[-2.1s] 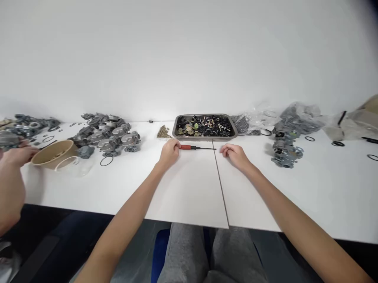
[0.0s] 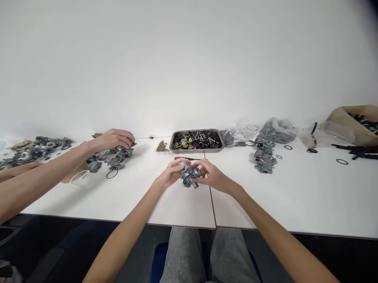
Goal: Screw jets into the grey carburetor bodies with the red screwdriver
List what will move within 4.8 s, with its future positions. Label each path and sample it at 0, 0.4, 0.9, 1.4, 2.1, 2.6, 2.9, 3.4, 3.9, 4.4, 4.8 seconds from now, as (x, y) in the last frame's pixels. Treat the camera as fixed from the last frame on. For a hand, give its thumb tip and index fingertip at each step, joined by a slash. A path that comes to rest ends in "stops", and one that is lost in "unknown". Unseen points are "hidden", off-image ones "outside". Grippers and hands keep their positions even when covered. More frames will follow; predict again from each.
grey carburetor body: (190, 175) (202, 179) (197, 182) stops
brass shaft with black lever: hidden hidden hidden hidden hidden hidden hidden (180, 150) (180, 152) (174, 150) (170, 147)
left hand: (152, 143)/(156, 144) (189, 156)/(192, 156) (183, 161)/(185, 159) (183, 159)/(185, 159) (183, 159)/(185, 159) (182, 159)/(185, 159) (183, 159)/(185, 155) (176, 145)/(180, 148) (180, 149)/(178, 150) (174, 146)/(173, 147) (173, 146)/(172, 146)
right hand: (194, 181)/(191, 167) (203, 184)/(201, 177) (196, 188)/(193, 180) (209, 145)/(208, 146) (201, 139)/(203, 135) (201, 139)/(203, 136) (204, 131)/(204, 134) (182, 146)/(184, 146) (183, 151)/(186, 153) (189, 141)/(190, 142) (188, 139)/(189, 136)

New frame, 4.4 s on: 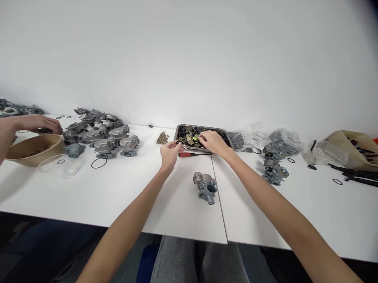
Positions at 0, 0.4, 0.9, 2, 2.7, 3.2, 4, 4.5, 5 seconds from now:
brass shaft with black lever: (181, 146) (177, 142) (181, 143) (188, 184) (194, 186) stops
round brass valve plate: hidden hidden (205, 144) (215, 171) (215, 171) (215, 171) (215, 171) (215, 171) (208, 169)
left hand: (182, 142)/(180, 142) (182, 141)/(179, 141) (184, 143)/(181, 142) (191, 183)/(183, 180) (195, 188)/(193, 185) (192, 188)/(193, 183) (194, 189)/(195, 186) (191, 158)/(192, 155) (191, 158)/(187, 156)
right hand: (199, 138)/(199, 139) (193, 135)/(195, 132) (205, 143)/(206, 144) (215, 210)/(196, 171) (207, 209)/(193, 169) (207, 209)/(194, 170) (207, 209)/(193, 169) (211, 168)/(204, 160) (205, 169)/(204, 167)

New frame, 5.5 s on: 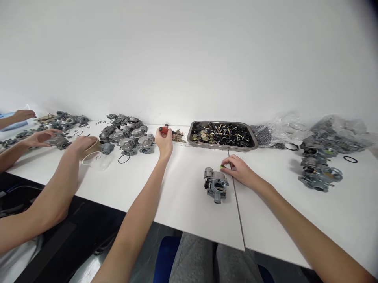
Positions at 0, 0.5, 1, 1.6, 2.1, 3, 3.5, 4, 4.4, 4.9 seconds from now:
red screwdriver: (169, 131) (172, 134) (172, 133) (168, 126) (202, 141) (211, 149) (212, 150) (195, 142) stops
round brass valve plate: (223, 167) (224, 167) (223, 168) (225, 166) (225, 167) (225, 167) (225, 167) (225, 169) (227, 164) (223, 179)
small brass screw: hidden hidden hidden (185, 131) (224, 155) (233, 166) (232, 166) (214, 156) stops
left hand: (170, 128)/(168, 129) (174, 130)/(172, 131) (174, 129)/(171, 130) (166, 123)/(162, 123) (199, 134)/(195, 135) (210, 142)/(205, 141) (213, 144)/(208, 142) (195, 135)/(192, 137) stops
right hand: (221, 168)/(222, 167) (221, 169)/(223, 166) (221, 169)/(224, 166) (224, 167)/(222, 167) (220, 163)/(220, 161) (224, 164)/(222, 167) (223, 165)/(224, 165) (222, 170)/(225, 168) (226, 165)/(225, 163) (223, 177)/(222, 176)

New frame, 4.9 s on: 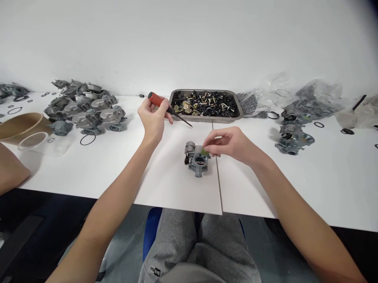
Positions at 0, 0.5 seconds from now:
round brass valve plate: (204, 152) (202, 159)
right hand: (205, 149)/(204, 148) (202, 156)/(199, 155)

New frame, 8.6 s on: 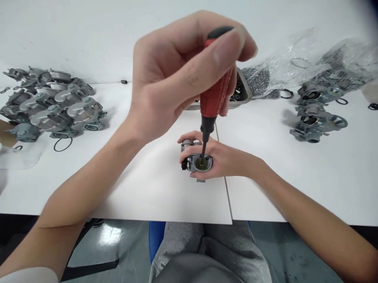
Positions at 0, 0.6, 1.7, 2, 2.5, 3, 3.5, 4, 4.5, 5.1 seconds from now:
red screwdriver: (212, 105) (215, 105) hidden hidden (227, 115) (232, 107) (225, 108) (226, 115) (221, 119) hidden
small brass screw: (201, 164) (203, 163) hidden hidden (220, 184) (242, 193) (233, 183) (221, 183) (224, 183) hidden

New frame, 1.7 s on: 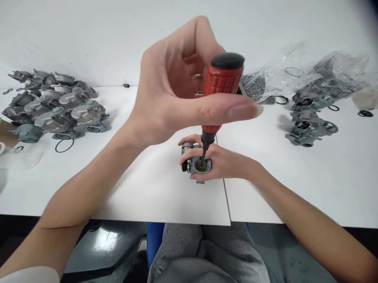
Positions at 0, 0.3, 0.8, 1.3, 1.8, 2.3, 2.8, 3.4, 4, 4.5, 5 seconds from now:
red screwdriver: hidden hidden (225, 121) (230, 115) (223, 116) (224, 121) (220, 124) (224, 127) (189, 113) (190, 125) (190, 126)
grey carburetor body: (198, 164) (198, 163) (198, 163) (199, 163) (198, 163) (198, 163) (198, 163) (198, 164) (196, 168) (184, 162) outside
small brass screw: hidden hidden (219, 181) (238, 189) (230, 180) (220, 181) (222, 180) (228, 185) hidden hidden hidden
right hand: (192, 176)/(181, 166) (193, 177)/(182, 167) (193, 177)/(182, 167) (194, 178)/(182, 166) (194, 177)/(182, 166) (194, 177)/(183, 166) (194, 177)/(183, 166) (195, 177)/(182, 166) (198, 194)/(180, 150) (183, 174)/(187, 148) outside

